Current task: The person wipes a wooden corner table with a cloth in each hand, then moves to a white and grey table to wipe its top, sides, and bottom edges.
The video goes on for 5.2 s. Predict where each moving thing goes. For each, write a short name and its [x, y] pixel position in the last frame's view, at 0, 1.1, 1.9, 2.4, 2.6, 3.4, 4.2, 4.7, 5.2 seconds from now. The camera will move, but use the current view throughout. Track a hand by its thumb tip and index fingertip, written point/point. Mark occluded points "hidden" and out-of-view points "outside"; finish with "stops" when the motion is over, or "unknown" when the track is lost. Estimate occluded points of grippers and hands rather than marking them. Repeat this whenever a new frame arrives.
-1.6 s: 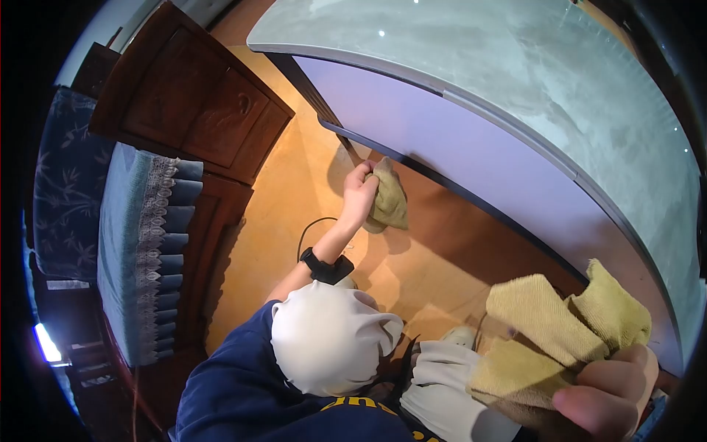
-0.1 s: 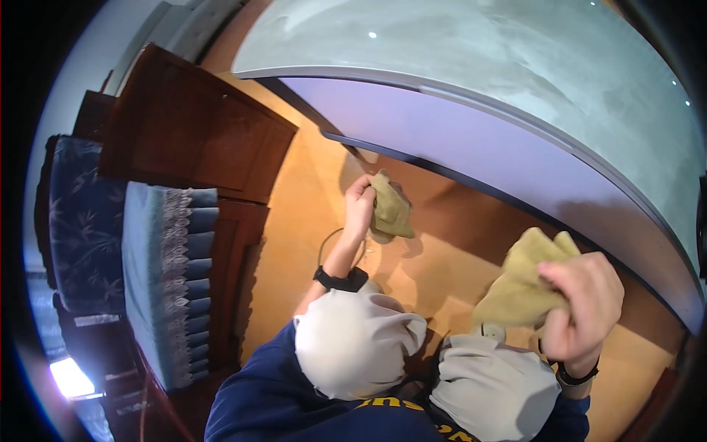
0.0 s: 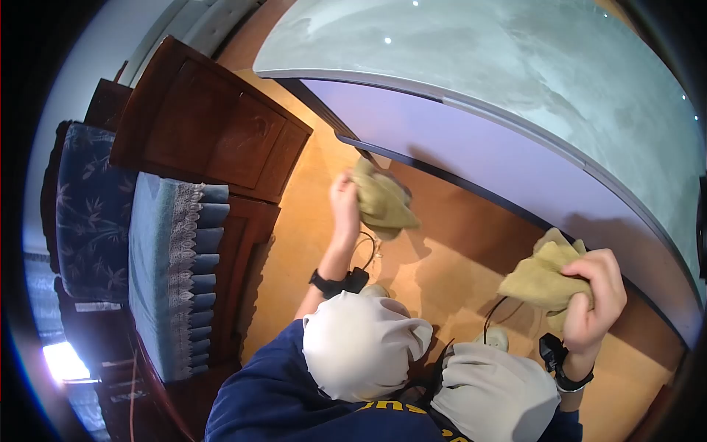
olive-green cleaning cloth: [382, 201] [394, 64] [584, 134] [573, 131] [538, 128] [498, 98] [502, 93] [544, 129] [441, 81]
yellow-green cleaning cloth: [547, 276] [672, 207] [678, 211] [674, 193] [625, 122] [614, 107] [612, 95] [627, 126] [650, 145]
left hand: [354, 182]/[363, 170] [383, 68]/[385, 28] [631, 196]/[646, 160] [590, 147]/[601, 110] [539, 85]/[535, 69] [565, 90]/[529, 69] [553, 95]/[528, 62] [592, 193]/[584, 112] [441, 42]/[410, 4]
right hand: [578, 296]/[572, 269] [653, 232]/[668, 210] [648, 229]/[663, 209] [650, 225]/[662, 189] [599, 162]/[606, 115] [573, 117]/[575, 76] [574, 118]/[573, 72] [650, 130]/[640, 110] [646, 146]/[648, 123]

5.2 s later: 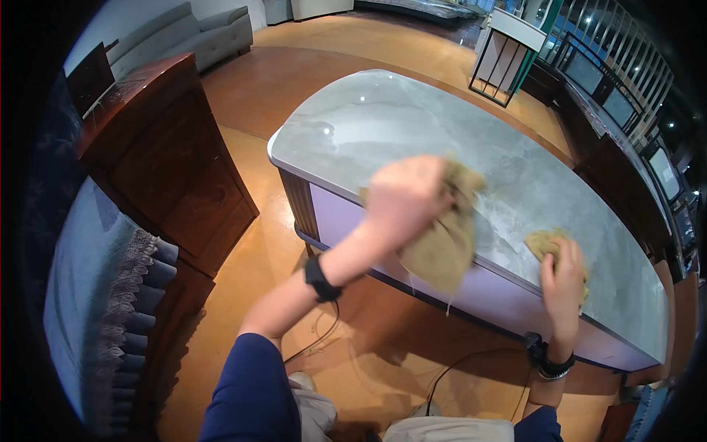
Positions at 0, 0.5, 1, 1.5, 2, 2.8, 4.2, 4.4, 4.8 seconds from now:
olive-green cleaning cloth: [440, 227] [343, 157] [358, 172] [438, 214] [432, 207] [410, 216] [423, 201] stops
yellow-green cleaning cloth: [555, 256] [446, 213] [473, 236] [509, 254] [498, 242] [486, 238] [471, 238] stops
left hand: [445, 198]/[439, 168] [335, 117]/[317, 108] [367, 129]/[351, 116] [450, 217]/[454, 181] [412, 235]/[449, 186] [390, 221]/[440, 193] [425, 216]/[426, 173] stops
right hand: [552, 258]/[555, 243] [417, 237]/[417, 207] [461, 262]/[464, 238] [502, 278]/[507, 255] [483, 270]/[490, 238] [469, 241]/[473, 221] [449, 218]/[454, 203] stops

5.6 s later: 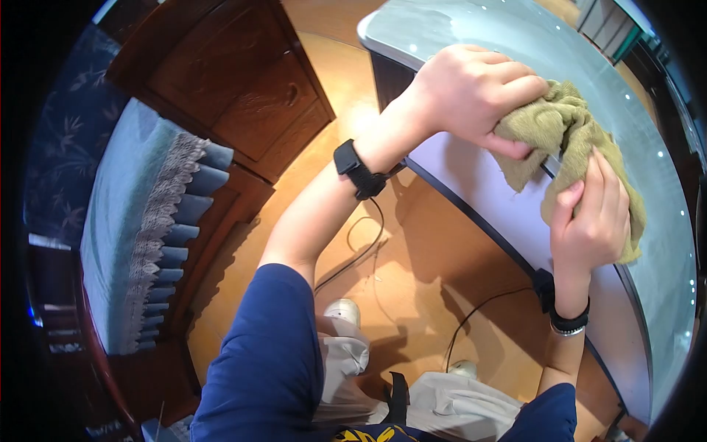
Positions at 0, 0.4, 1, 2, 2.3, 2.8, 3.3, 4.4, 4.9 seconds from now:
olive-green cleaning cloth: [534, 124] [459, 66] [462, 65] [574, 164] [471, 71] [439, 152] [429, 114] [520, 234] [458, 191]
yellow-green cleaning cloth: [594, 193] [586, 177] [562, 146] [598, 233] [589, 211] [585, 205] [581, 199] [584, 201] [531, 265]
left hand: [524, 139]/[538, 88] [455, 82]/[446, 36] [459, 83]/[446, 36] [576, 177]/[561, 129] [471, 79]/[454, 38] [439, 185]/[429, 154] [449, 124]/[412, 89] [531, 258]/[519, 225] [449, 202]/[455, 185]
right hand: [585, 176]/[589, 153] [585, 178]/[587, 149] [546, 148]/[539, 110] [596, 221]/[600, 201] [588, 209]/[588, 180] [572, 211]/[567, 187] [570, 224]/[562, 201] [551, 224]/[545, 211] [517, 269]/[523, 252]

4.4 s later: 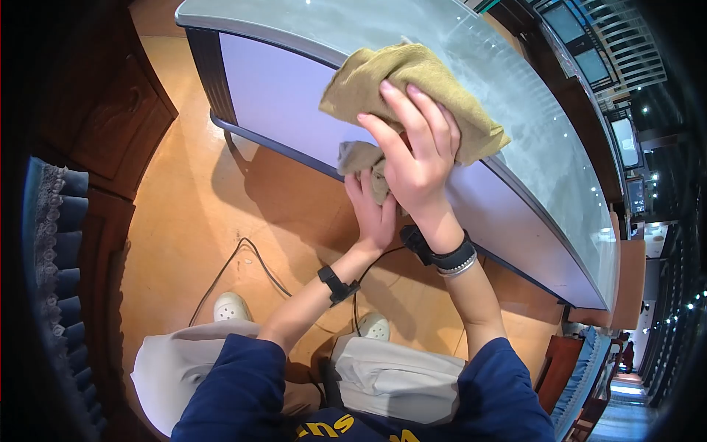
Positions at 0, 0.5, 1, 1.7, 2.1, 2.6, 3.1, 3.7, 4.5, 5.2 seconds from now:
olive-green cleaning cloth: [365, 166] [287, 140] [313, 119] [278, 140] [279, 145] [287, 151] [297, 158] [238, 140] [257, 179] [282, 154]
yellow-green cleaning cloth: [414, 99] [391, 196] [453, 166] [364, 191] [364, 193] [350, 186] [358, 187] [344, 179] [334, 175] [400, 211]
left hand: [385, 186]/[362, 157] [277, 152]/[284, 136] [326, 143]/[315, 110] [284, 144]/[278, 132] [284, 151]/[274, 140] [296, 165]/[280, 152] [316, 176]/[291, 155] [239, 136]/[236, 127] [257, 179]/[253, 170] [302, 149]/[276, 142]
right hand: [382, 133]/[369, 121] [377, 205]/[378, 186] [424, 177]/[426, 165] [346, 207]/[345, 190] [357, 205]/[347, 193] [342, 202]/[333, 189] [335, 200]/[329, 187] [342, 195]/[335, 183] [321, 191]/[314, 179] [399, 225]/[391, 218]

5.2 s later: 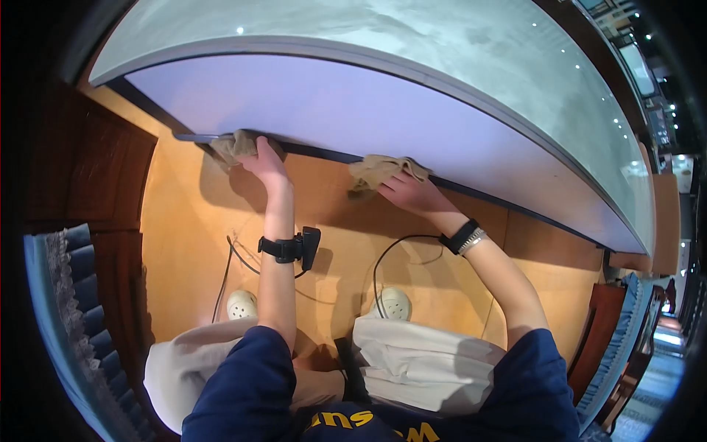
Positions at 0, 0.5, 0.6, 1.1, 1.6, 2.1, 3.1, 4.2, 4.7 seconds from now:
olive-green cleaning cloth: [243, 147] [245, 147] [250, 150] [246, 153] [244, 148] [332, 125] [351, 143] stops
yellow-green cleaning cloth: [386, 172] [389, 171] [360, 164] [329, 164] [339, 160] [316, 167] [311, 164] stops
left hand: [260, 136]/[237, 137] [265, 143]/[246, 135] [260, 149]/[243, 138] [257, 151]/[245, 140] [266, 156]/[241, 145] [357, 165]/[340, 115] [367, 172]/[354, 139] [358, 174]/[346, 134] [360, 172]/[342, 137]
right hand: [388, 188]/[378, 183] [375, 184]/[371, 180] [344, 180]/[342, 176] [322, 187]/[321, 188] [327, 182]/[328, 179] [341, 184]/[329, 173] [347, 187]/[335, 174] [346, 187]/[332, 174] [345, 185]/[330, 171]

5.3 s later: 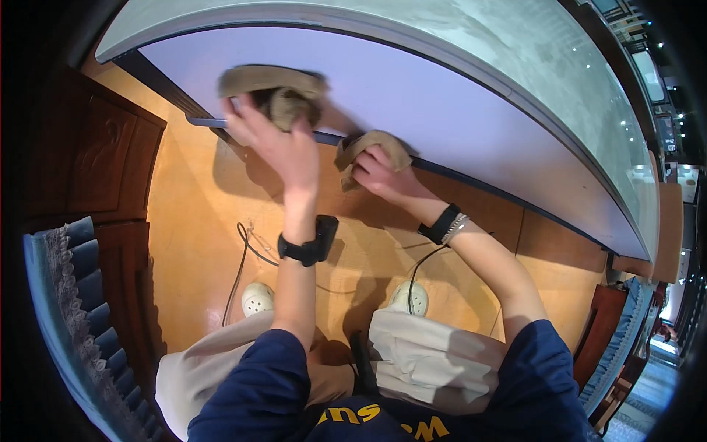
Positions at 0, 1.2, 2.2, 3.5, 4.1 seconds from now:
olive-green cleaning cloth: [276, 94] [299, 127] [290, 164] [303, 161] [305, 154]
yellow-green cleaning cloth: [372, 152] [380, 151] [389, 175] [471, 144] [528, 178]
left hand: [294, 110]/[240, 88] [322, 136]/[287, 124] [271, 157]/[273, 142] [286, 156]/[291, 139] [289, 151]/[292, 134]
right hand: [361, 178]/[357, 172] [358, 166]/[352, 153] [398, 201]/[393, 200] [470, 152]/[460, 153] [523, 176]/[527, 171]

